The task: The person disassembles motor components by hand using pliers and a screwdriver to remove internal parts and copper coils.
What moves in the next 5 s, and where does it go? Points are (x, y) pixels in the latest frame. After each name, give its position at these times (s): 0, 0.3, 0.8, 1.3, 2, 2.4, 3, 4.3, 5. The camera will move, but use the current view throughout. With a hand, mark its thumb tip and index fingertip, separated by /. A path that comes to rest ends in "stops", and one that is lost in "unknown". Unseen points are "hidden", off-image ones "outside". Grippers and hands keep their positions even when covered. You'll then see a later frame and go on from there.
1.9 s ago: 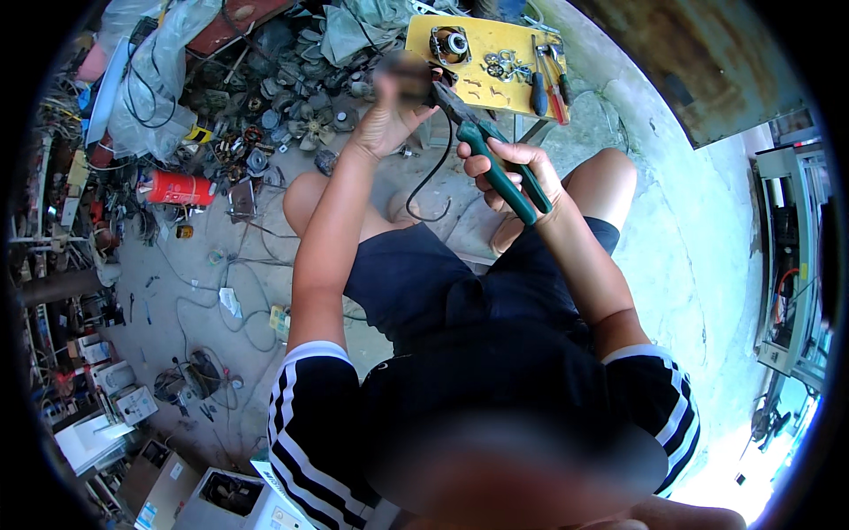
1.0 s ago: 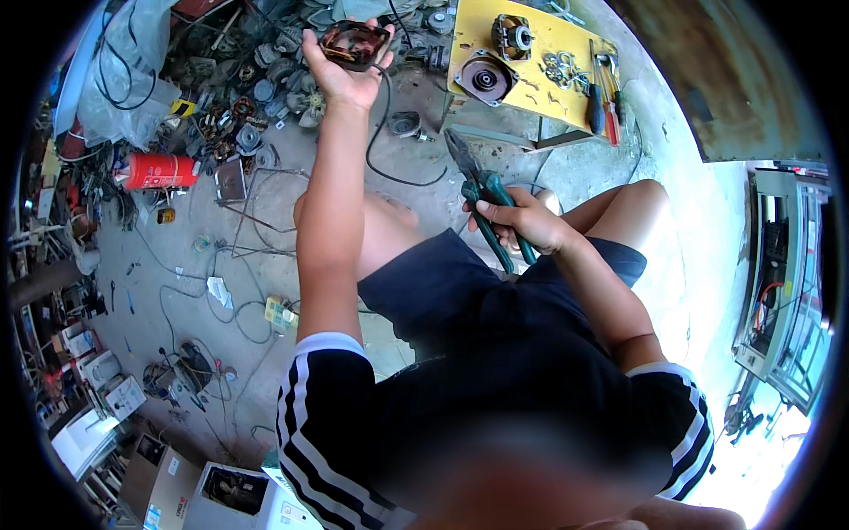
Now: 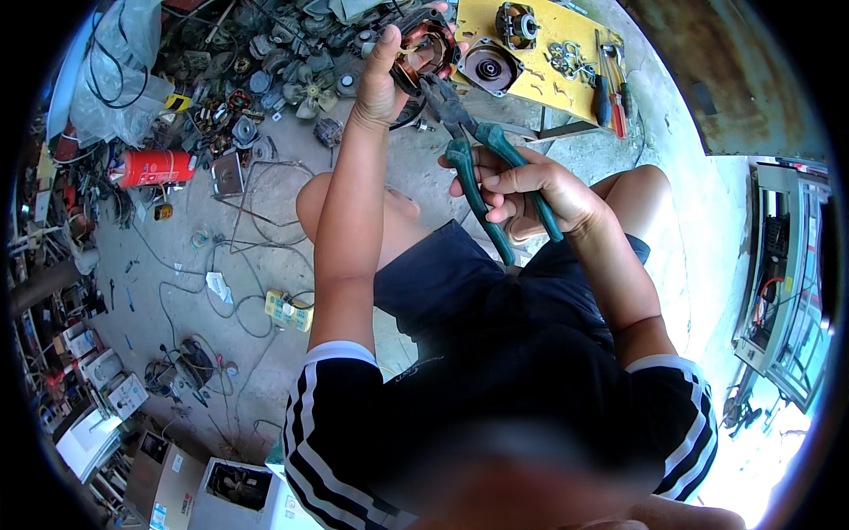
green-handled pliers: (483, 156) (487, 155) (480, 160) (465, 153) (469, 154) (460, 152) (462, 153) (469, 148) (479, 145)
motor stator with copper coils: (424, 49) (424, 55) (428, 62) (404, 58) (395, 51) (396, 49) (399, 48) (393, 49) (409, 53)
short black cable: (405, 122) (408, 126) (413, 131) (418, 135) (409, 118) (406, 123) hidden hidden hidden
left hand: (378, 24)/(438, 10) (402, 32)/(450, 21) (397, 32)/(447, 26) (359, 34)/(411, 28) (357, 26)/(384, 16) (357, 28)/(392, 9) (353, 30)/(389, 8) (358, 28)/(392, 3) (399, 37)/(420, 11)
right hand: (488, 177)/(458, 166) (498, 160)/(457, 166) (481, 162)/(442, 173) (451, 169)/(438, 167) (472, 181)/(444, 162) (460, 174)/(440, 170) (457, 155)/(429, 151) (478, 172)/(447, 155) (480, 162)/(463, 161)

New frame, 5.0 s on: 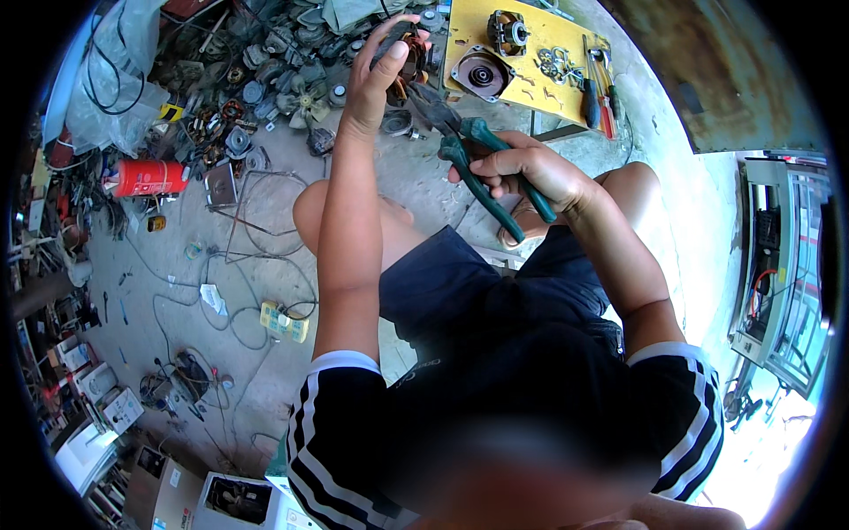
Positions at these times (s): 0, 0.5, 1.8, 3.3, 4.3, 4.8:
motor stator with copper coils: (405, 60) (391, 54) (402, 65) (410, 76) (397, 56) (358, 54)
left hand: (396, 44)/(415, 19) (343, 28)/(391, 14) (384, 40)/(423, 23) (394, 48)/(441, 37) (362, 28)/(403, 19) (300, 42)/(355, 15)
right hand: (476, 164)/(458, 164) (476, 144)/(439, 131) (471, 167)/(444, 160) (487, 178)/(455, 163) (464, 130)/(429, 122) (476, 145)/(443, 132)

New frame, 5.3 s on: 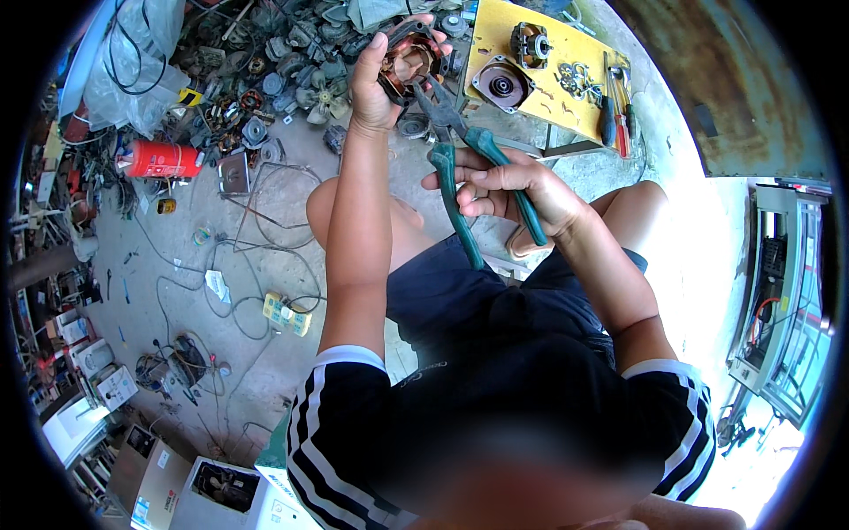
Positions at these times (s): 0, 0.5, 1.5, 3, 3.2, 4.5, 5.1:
green-handled pliers: (468, 160) (461, 155) (480, 153) (455, 173) (453, 175) (477, 181) (445, 150)
motor stator with copper coils: (409, 61) (419, 66) (346, 59) (378, 60) (382, 59) (409, 81) (385, 68)
short black cable: hidden hidden (401, 119) (413, 146) (409, 149) (392, 137) (399, 127)
left hand: (371, 34)/(426, 19) (390, 41)/(440, 25) (293, 55)/(342, 23) (329, 53)/(380, 25) (330, 49)/(387, 23) (378, 34)/(449, 50) (342, 55)/(392, 43)
right hand: (477, 176)/(443, 161) (468, 163)/(438, 152) (475, 162)/(455, 143) (468, 199)/(435, 175) (473, 191)/(429, 174) (495, 176)/(441, 188) (450, 170)/(458, 140)

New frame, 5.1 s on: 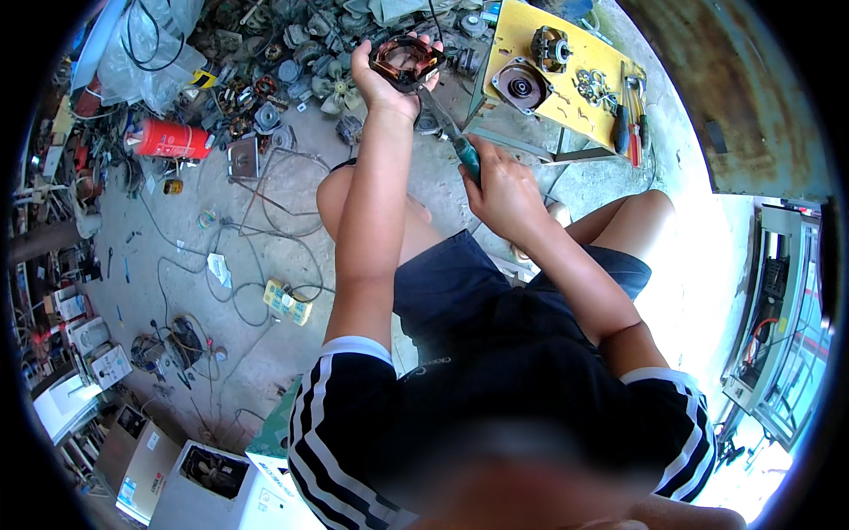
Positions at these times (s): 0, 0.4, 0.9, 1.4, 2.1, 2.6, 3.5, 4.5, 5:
green-handled pliers: (462, 146) (471, 155) (471, 133) (466, 141) (466, 159) (464, 147) (462, 158) (470, 179) (562, 193)
motor stator with copper coils: (406, 61) (395, 47) (423, 50) (438, 62) (389, 61) (405, 62) (410, 62) (392, 54) (376, 63)
short black cable: (417, 120) (420, 116) (429, 161) (424, 127) (418, 93) (439, 88) hidden (464, 145) (550, 167)
left hand: (364, 45)/(414, 36) (330, 39)/(396, 27) (349, 27)/(428, 25) (401, 30)/(436, 45) (347, 39)/(366, 39) (360, 40)/(404, 44) (367, 42)/(393, 44) (339, 33)/(394, 26) (335, 46)/(382, 47)
right hand: (465, 166)/(475, 137) (484, 170)/(449, 155) (486, 128)/(450, 134) (454, 137)/(446, 151) (451, 167)/(450, 170) (474, 159)/(444, 145) (449, 156)/(439, 166) (459, 184)/(461, 187) (574, 211)/(576, 208)

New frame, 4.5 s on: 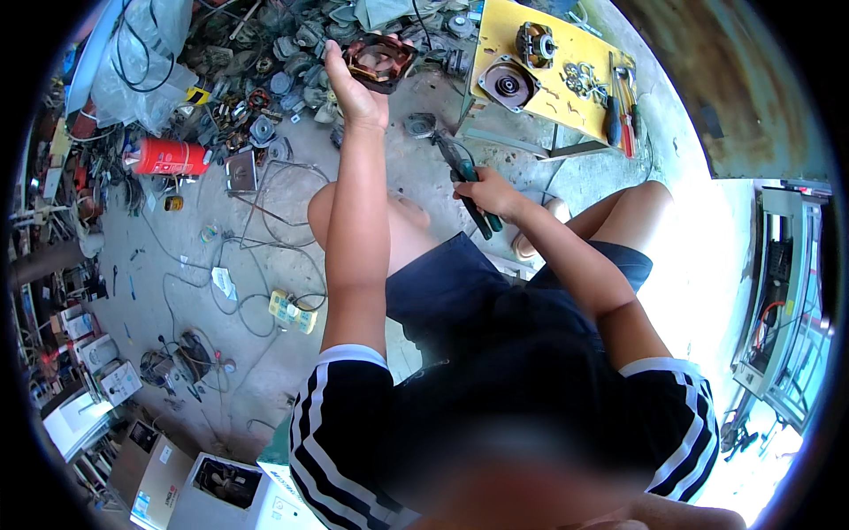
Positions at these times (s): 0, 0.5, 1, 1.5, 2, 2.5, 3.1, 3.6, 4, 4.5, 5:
green-handled pliers: (466, 180) (561, 188) (652, 180) (665, 174) (683, 159) (707, 176) (706, 153) (558, 148) (524, 181) (528, 183) (516, 176)
motor stator with copper coils: (378, 62) (364, 71) (387, 77) (382, 78) (392, 68) (393, 67) (414, 55) (445, 63) (451, 78) (452, 81) (427, 60)
short black cable: (458, 147) (546, 164) hidden hidden hidden hidden hidden hidden hidden hidden hidden
left hand: (324, 46)/(379, 34) (323, 58)/(370, 55) (331, 72)/(392, 65) (345, 69)/(387, 63) (370, 50)/(395, 58) (358, 51)/(388, 60) (365, 35)/(422, 40) (398, 32)/(467, 46) (417, 52)/(475, 57) (415, 51)/(475, 58) (378, 39)/(433, 54)
right hand: (455, 186)/(458, 190) (573, 206)/(574, 203) (658, 198)/(659, 191) (660, 177)/(664, 167) (689, 164)/(693, 157) (699, 184)/(709, 175) (712, 180)/(703, 114) (554, 157)/(524, 149) (531, 205)/(499, 190) (525, 195)/(499, 194) (511, 208)/(509, 198)

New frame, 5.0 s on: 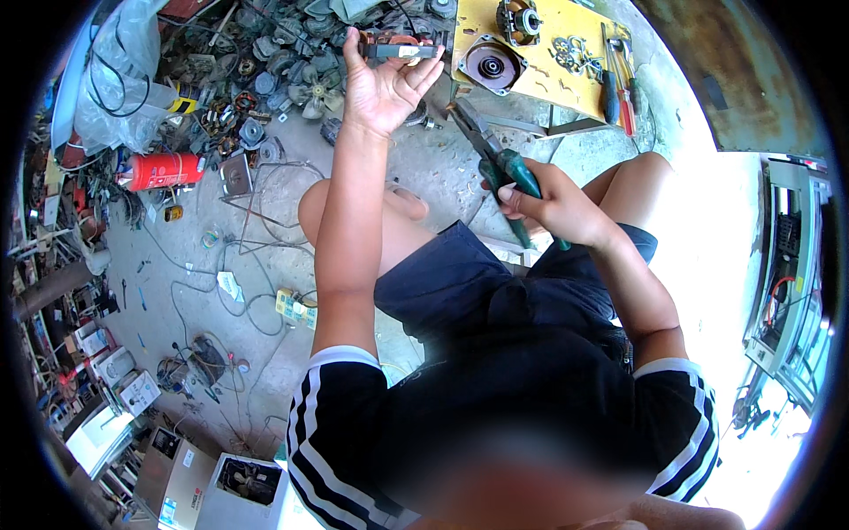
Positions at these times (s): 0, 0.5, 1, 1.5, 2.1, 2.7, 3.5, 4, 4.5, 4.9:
green-handled pliers: (504, 167) (493, 141) (505, 146) (513, 163) (517, 157) (578, 77) (573, 65) stops
motor stator with copper coils: (401, 48) (430, 50) (427, 50) (417, 58) (442, 57) (440, 65) (474, 101) (477, 110) stops
left hand: (345, 32)/(407, 40) (375, 29)/(442, 48) (376, 29)/(431, 46) (357, 29)/(415, 38) (458, 55)/(431, 27) (388, 35)/(452, 42) (430, 44)/(494, 72) (435, 51)/(500, 84) stops
right hand: (502, 200)/(500, 188) (482, 157)/(474, 154) (516, 138)/(468, 146) (527, 170)/(477, 172) (517, 184)/(515, 141) (563, 67)/(588, 74) (482, 94)/(481, 70) (485, 84)/(485, 78) (480, 95)/(479, 87) (475, 101)/(475, 92)

